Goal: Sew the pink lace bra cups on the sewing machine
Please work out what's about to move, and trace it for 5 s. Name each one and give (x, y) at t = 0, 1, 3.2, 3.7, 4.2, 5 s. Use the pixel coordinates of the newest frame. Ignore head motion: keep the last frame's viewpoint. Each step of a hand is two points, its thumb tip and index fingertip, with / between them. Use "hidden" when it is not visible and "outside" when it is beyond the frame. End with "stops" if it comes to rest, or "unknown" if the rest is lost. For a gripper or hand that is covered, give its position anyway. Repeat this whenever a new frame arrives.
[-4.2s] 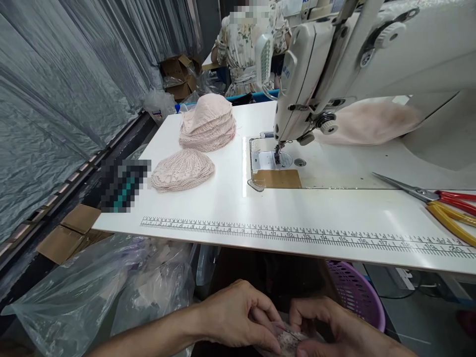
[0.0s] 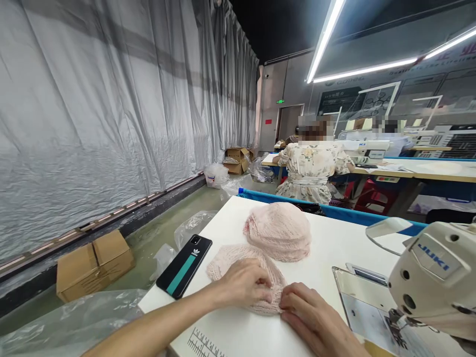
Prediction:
pink lace cup piece: hidden (258, 293) (329, 345) (342, 353) outside outside
left hand: (267, 290)/(270, 289) (261, 269)/(264, 272) outside unknown
right hand: (284, 309)/(284, 319) (270, 282)/(272, 292) outside outside outside unknown

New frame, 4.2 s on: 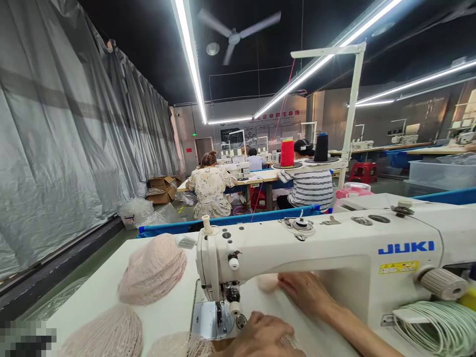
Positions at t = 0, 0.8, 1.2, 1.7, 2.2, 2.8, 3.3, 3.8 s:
sheer pink mesh lining piece: hidden (396, 356) outside hidden hidden hidden hidden outside
left hand: outside (307, 291)/(314, 288) unknown
right hand: (277, 284)/(278, 279) (381, 315)/(371, 327) outside outside unknown

